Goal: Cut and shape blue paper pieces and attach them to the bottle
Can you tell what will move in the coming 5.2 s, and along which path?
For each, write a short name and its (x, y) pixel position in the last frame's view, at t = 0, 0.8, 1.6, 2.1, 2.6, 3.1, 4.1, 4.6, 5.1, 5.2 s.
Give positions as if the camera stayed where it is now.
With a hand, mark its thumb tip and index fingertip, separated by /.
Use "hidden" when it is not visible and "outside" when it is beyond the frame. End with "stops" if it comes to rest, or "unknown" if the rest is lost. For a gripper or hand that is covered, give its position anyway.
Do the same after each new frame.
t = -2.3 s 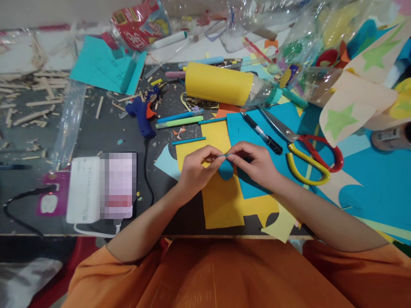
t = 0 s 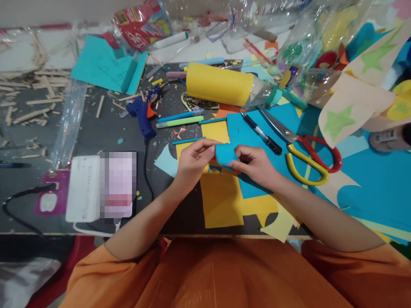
left hand: (219, 148)/(217, 152) (219, 155)/(217, 159) (222, 154)/(216, 158) (223, 155)/(218, 159) (217, 149)/(209, 152) (219, 155)/(218, 159) (212, 149)/(208, 148) (218, 158)/(225, 158) (215, 151)/(220, 150) (220, 155)/(222, 151)
right hand: (224, 164)/(240, 166) (225, 157)/(231, 152) (225, 155)/(237, 157) (223, 158)/(238, 161) (225, 157)/(233, 163) (225, 156)/(235, 164) (234, 153)/(237, 157) (234, 155)/(235, 157) stops

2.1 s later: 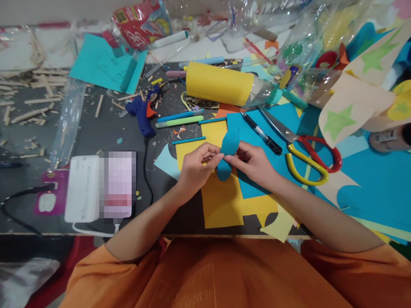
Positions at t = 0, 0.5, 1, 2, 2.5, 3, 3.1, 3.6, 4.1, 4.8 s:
small folded blue paper cutout: (227, 155) (221, 148) (222, 155) (222, 151) (230, 157) (224, 152) (224, 152) (224, 156) stops
left hand: (223, 155)/(218, 159) (217, 148)/(209, 152) (219, 155)/(218, 158) (212, 149)/(208, 147) (218, 158)/(225, 158) (215, 151)/(220, 150) (220, 154)/(222, 150) (219, 153)/(216, 154) (224, 155)/(218, 162) (223, 156)/(220, 162)
right hand: (223, 157)/(238, 161) (225, 157)/(233, 163) (225, 156)/(235, 164) (234, 153)/(237, 157) (234, 155)/(235, 157) (230, 156)/(235, 157) (231, 155)/(238, 157) (222, 166)/(224, 147) (225, 156)/(231, 160) (226, 156)/(236, 163)

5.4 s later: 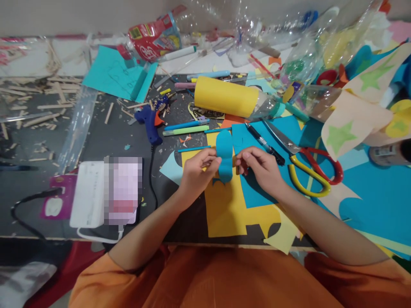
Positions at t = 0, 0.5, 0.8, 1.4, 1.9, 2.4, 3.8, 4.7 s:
small folded blue paper cutout: (225, 157) (204, 152) (205, 155) (210, 160) hidden hidden (215, 158) (215, 158)
blue paper sheet: (263, 161) (263, 161) (263, 161) (263, 161) (265, 170) (250, 175) (248, 199) (247, 200)
black pen: (265, 144) (265, 144) (267, 132) (277, 137) (277, 137) (275, 139) (298, 125) (298, 125)
left hand: (219, 159)/(217, 163) (198, 145)/(203, 141) (206, 145)/(200, 137) (205, 149)/(211, 137) (236, 168)/(228, 165) (219, 154)/(220, 146) (223, 191)/(233, 176) (221, 201)/(232, 188)
right hand: (242, 152)/(240, 165) (254, 139)/(251, 148) (256, 137)/(254, 131) (236, 162)/(242, 159) (237, 177)/(242, 188) (249, 156)/(248, 139) (249, 170)/(240, 161) (243, 162)/(240, 154)

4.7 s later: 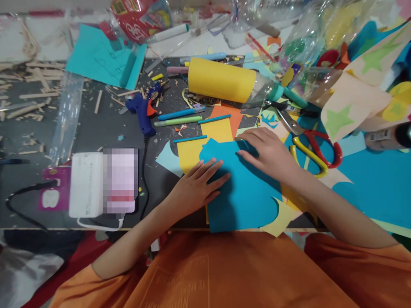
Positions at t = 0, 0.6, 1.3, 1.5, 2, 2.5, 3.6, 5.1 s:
left hand: (218, 189)/(228, 176) (219, 181)/(227, 164) (218, 180)/(229, 165) (217, 181)/(228, 165) (218, 181)/(229, 167) (217, 181)/(229, 166) (228, 185)/(228, 168) (212, 177)/(219, 160)
right hand: (239, 150)/(236, 142) (239, 153)/(230, 149) (238, 168)/(228, 159) (238, 168)/(227, 159) (238, 168)/(229, 159) (238, 171)/(228, 161) (233, 172)/(226, 167) (262, 169)/(266, 159)

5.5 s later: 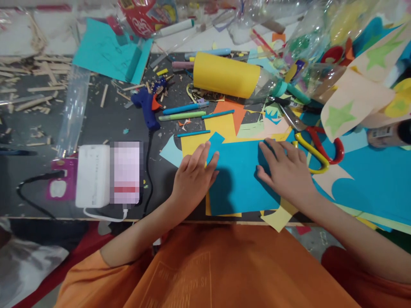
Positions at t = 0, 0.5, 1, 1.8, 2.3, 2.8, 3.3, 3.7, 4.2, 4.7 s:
blue paper sheet: (243, 177) (244, 178) (252, 170) (233, 112) (223, 101) (217, 88) (221, 84) stops
scissors with red and yellow handles: (303, 132) (303, 132) (303, 132) (305, 137) (319, 149) (314, 191) (293, 177) (281, 174) stops
left hand: (214, 170)/(220, 154) (220, 170)/(222, 153) (227, 160)/(220, 141) (204, 138)/(206, 127) (203, 129)/(203, 122) (204, 132)/(205, 118) (210, 133)/(212, 126) (211, 133)/(212, 127) (212, 135)/(212, 134) (210, 135)/(213, 128)
right hand: (259, 163)/(259, 143) (257, 158)/(253, 143) (259, 137)/(248, 133) (317, 160)/(313, 137) (320, 167)/(310, 151) (320, 200)/(288, 183) (277, 186)/(272, 186) (272, 178)/(270, 184) stops

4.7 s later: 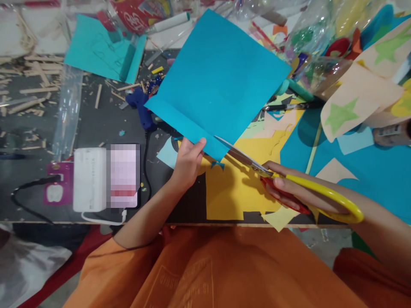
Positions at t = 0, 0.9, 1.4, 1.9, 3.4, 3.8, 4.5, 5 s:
blue paper sheet: (217, 84) (218, 83) (220, 97) (225, 105) (232, 110) (232, 110) (236, 115) (238, 120)
scissors with red and yellow handles: (280, 178) (278, 180) (286, 187) hidden (270, 187) (267, 186) (275, 191) (267, 187)
left hand: (208, 136)/(211, 129) (208, 135)/(208, 136) (209, 137)/(204, 132) (216, 143)/(205, 135) (221, 150)/(212, 127) (224, 149)/(212, 124) (216, 141)/(200, 119) (217, 145)/(209, 121)
right hand: (271, 179)/(270, 186) (267, 183)/(269, 189) (280, 195)/(271, 194) unknown

